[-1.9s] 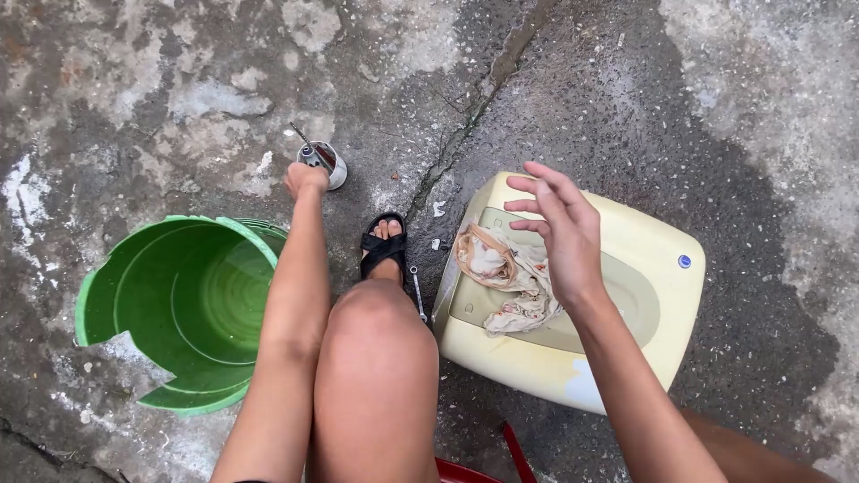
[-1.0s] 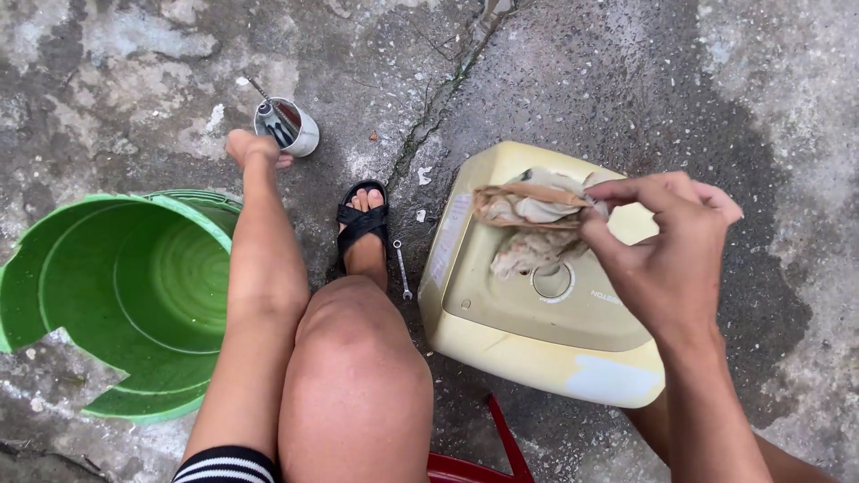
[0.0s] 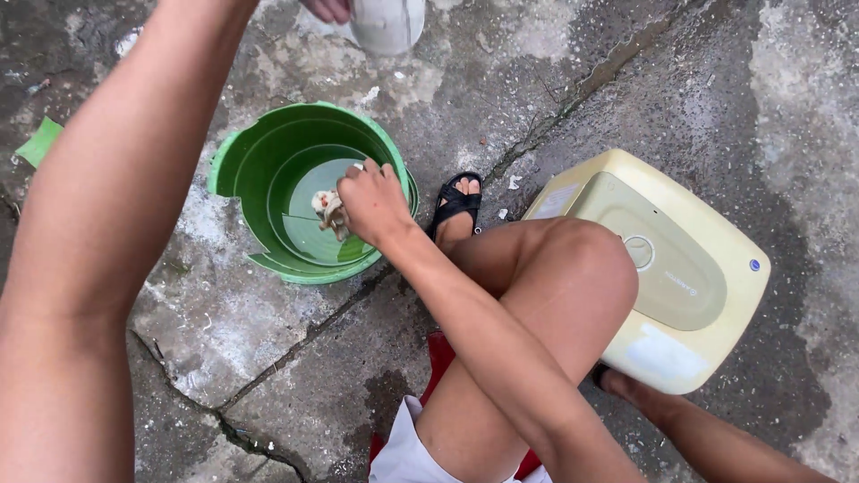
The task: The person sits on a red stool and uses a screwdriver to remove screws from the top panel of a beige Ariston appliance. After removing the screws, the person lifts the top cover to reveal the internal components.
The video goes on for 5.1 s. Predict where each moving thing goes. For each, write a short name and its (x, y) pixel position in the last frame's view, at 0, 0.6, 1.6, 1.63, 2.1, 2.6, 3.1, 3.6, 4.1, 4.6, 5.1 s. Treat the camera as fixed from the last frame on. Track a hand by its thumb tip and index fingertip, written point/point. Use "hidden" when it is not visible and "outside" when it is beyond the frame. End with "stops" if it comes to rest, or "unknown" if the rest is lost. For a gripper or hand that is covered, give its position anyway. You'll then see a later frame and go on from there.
stained white rag: (329, 211) (351, 214) stops
white plastic cup with label: (387, 20) (417, 103) (486, 112) (480, 112) (410, 125) (298, 170) (296, 182) (313, 168) stops
grey and blue screwdriver handle: hidden (413, 91) (487, 114) (480, 114) (429, 132) (615, 103) (758, 254) (732, 278) (718, 304) (727, 303) (723, 313)
metal screwdriver shaft: hidden (455, 66) (507, 89) (500, 89) (572, 98) (681, 111) (783, 273) (767, 298) (754, 324) outside outside
left hand: (331, 10)/(333, 37) (379, 102)/(365, 129) (465, 91)/(450, 112) (457, 93)/(445, 114) (379, 124)/(365, 152) (268, 183)/(275, 198) (284, 194)/(291, 191) (448, 136)/(442, 121) (735, 312)/(735, 292) (734, 319)/(732, 296) (731, 331)/(731, 309)
right hand: (345, 205)/(349, 196) (465, 91)/(491, 48) (483, 119)/(502, 86) (477, 120)/(493, 86) (433, 128)/(431, 120) (636, 84)/(673, 66) (792, 249)/(818, 244) (758, 277)/(783, 269) (750, 308)/(779, 287) outside outside

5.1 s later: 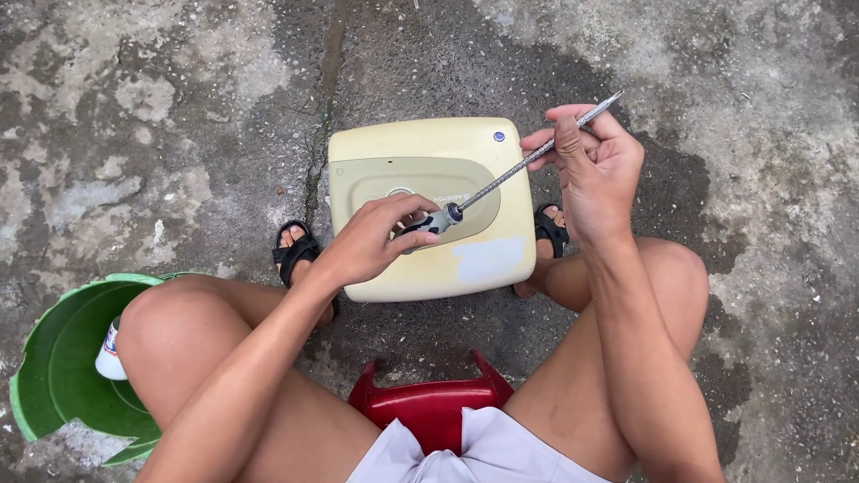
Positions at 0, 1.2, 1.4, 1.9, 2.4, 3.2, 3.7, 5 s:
grey and blue screwdriver handle: (429, 224) (266, 144) (250, 139) (232, 137) (285, 143) (300, 155) (298, 165) (294, 172)
metal screwdriver shaft: (538, 153) (386, 228) (383, 236) (393, 228) (323, 74) (335, 36) (343, 31) (406, 59)
left hand: (439, 236)/(439, 213) (261, 131)/(255, 141) (264, 135)/(257, 143) (250, 141)/(239, 140) (303, 159)/(288, 139) (318, 173)/(307, 147) (314, 179)/(309, 152) (309, 179)/(314, 161)
right hand: (563, 114)/(551, 114) (386, 208)/(391, 220) (346, 239)/(353, 234) (359, 240)/(358, 236) (302, 52)/(317, 66) outside/(344, 23) outside/(349, 26) (278, 202)/(245, 95)

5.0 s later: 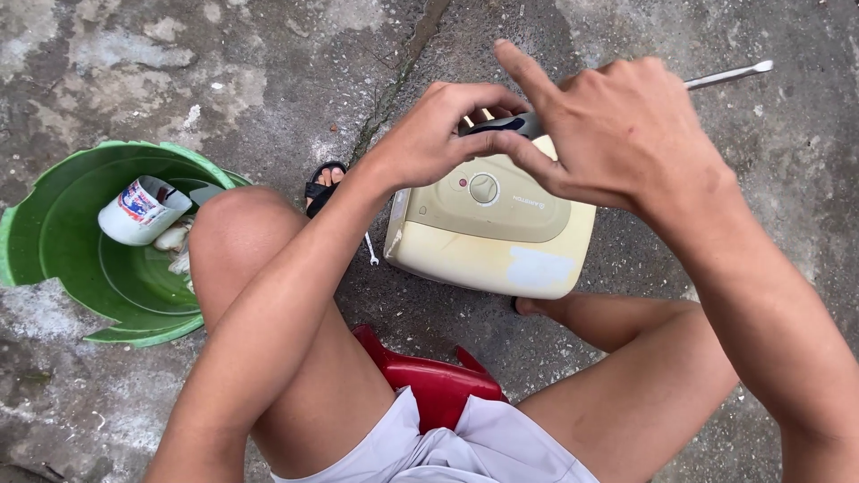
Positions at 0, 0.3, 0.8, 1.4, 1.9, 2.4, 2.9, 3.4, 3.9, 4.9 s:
grey and blue screwdriver handle: (503, 127) (485, 134) (491, 152) (452, 319) (449, 296) (444, 301) (442, 302) (460, 290) (449, 301) (456, 307)
metal screwdriver shaft: (711, 79) (691, 21) (576, 65) (429, 251) (427, 236) (426, 237) (424, 238) (428, 234) (425, 236) (436, 242)
left hand: (522, 141)/(523, 126) (518, 110)/(531, 103) (512, 151)/(511, 138) (430, 176)/(417, 149) (432, 173)/(421, 165) (433, 181)/(421, 162) (430, 182)/(419, 161) (429, 186)/(416, 166) (415, 198)/(414, 189) (411, 204)/(407, 205)
right hand: (493, 150)/(498, 38) (496, 87)/outside (558, 95)/(513, 102) (434, 258)/(422, 260) (431, 243)/(416, 238) (427, 243)/(413, 239) (426, 242)/(412, 238) (432, 243)/(415, 237) (430, 240)/(417, 234) (441, 250)/(425, 244)

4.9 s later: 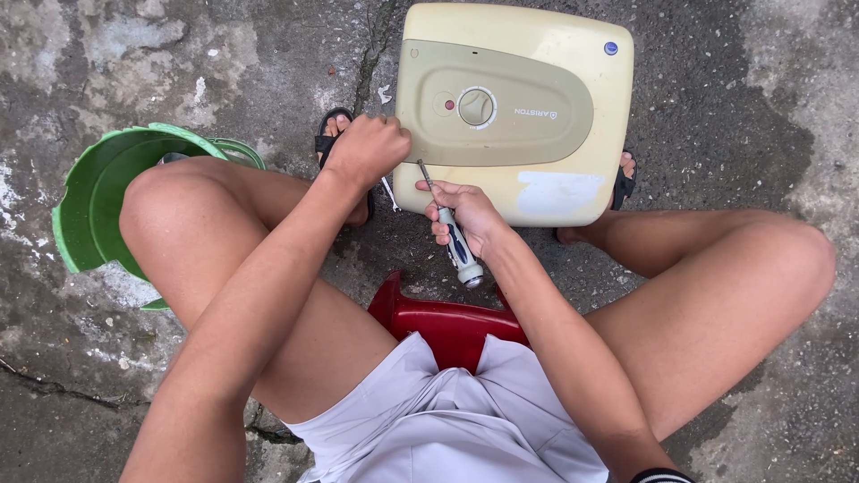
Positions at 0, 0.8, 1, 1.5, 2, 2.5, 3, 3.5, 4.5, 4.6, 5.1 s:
grey and blue screwdriver handle: (459, 248) (471, 256) (465, 252) (472, 252) (472, 250) (474, 245) (477, 248) (478, 245) stops
left hand: (397, 144)/(393, 146) (400, 154)/(404, 146) (401, 151)/(401, 147) (400, 148)/(395, 153) (402, 153)/(395, 155) (403, 153)/(392, 161) (410, 143)/(418, 139) (407, 148)/(402, 149) (447, 106)/(437, 106) (437, 82)/(428, 85) (416, 50)/(401, 42)

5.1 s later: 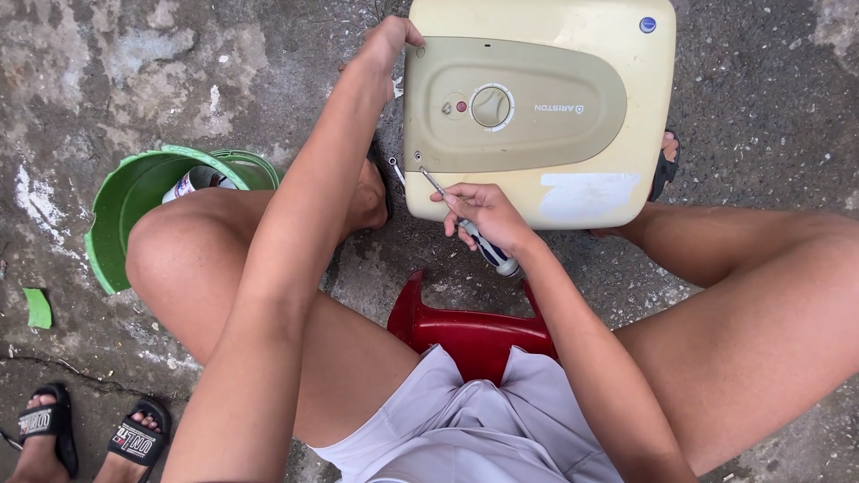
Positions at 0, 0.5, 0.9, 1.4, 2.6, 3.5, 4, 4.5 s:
grey and blue screwdriver handle: (491, 251) (494, 250) (491, 246) (490, 246) (490, 245) (501, 149) (472, 103) (444, 38)
metal screwdriver shaft: (434, 185) (437, 187) (436, 186) (435, 186) (434, 187) (539, 128) (641, 70) outside
left hand: (419, 45)/(403, 35) (419, 46)/(415, 47) (419, 51)/(397, 39) (412, 44)/(398, 33) (450, 79)/(440, 95) (508, 157)/(491, 152) (471, 127)/(456, 96) (448, 59)/(420, 29)
right hand: (445, 199)/(431, 201) (446, 199)/(431, 200) (446, 200)/(431, 200) (445, 198)/(429, 199) (445, 197)/(429, 201) (676, 1)/outside (590, 79)/(574, 76) (566, 14)/outside

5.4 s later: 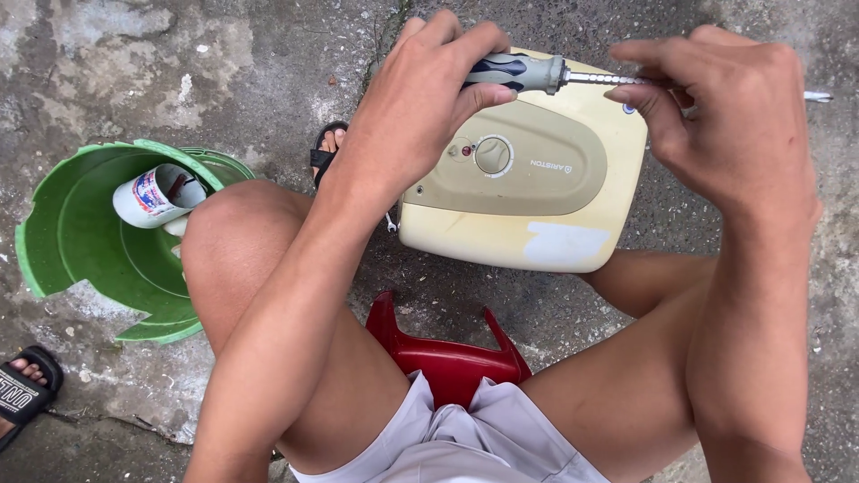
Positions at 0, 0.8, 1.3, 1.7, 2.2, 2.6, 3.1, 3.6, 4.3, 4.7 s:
grey and blue screwdriver handle: (510, 72) (543, 69) (629, 120) (571, 124) (520, 267) (499, 238) (452, 153) (466, 154) (460, 163) (449, 162)
metal screwdriver shaft: (691, 87) (717, 49) (814, 46) (675, 28) (443, 214) (430, 206) (419, 184) (427, 182) hidden hidden
left hand: (510, 92)/(501, 54) (550, 84)/(548, 62) (631, 139)/(623, 133) (586, 124)/(592, 104) (410, 88)/(372, 89) (391, 111)/(354, 111) (371, 114)/(334, 119) (391, 132)/(376, 112) (433, 194)/(430, 184) (456, 185)/(444, 157)
right hand: (617, 74)/(617, 48) (842, 27)/(814, 17) (769, 55)/(748, 46) (621, 82)/(620, 38) (468, 235)/(464, 242) (446, 216)/(454, 231) (417, 179)/(431, 190) (425, 176)/(446, 192) (453, 185)/(438, 188) (426, 201)/(440, 171)

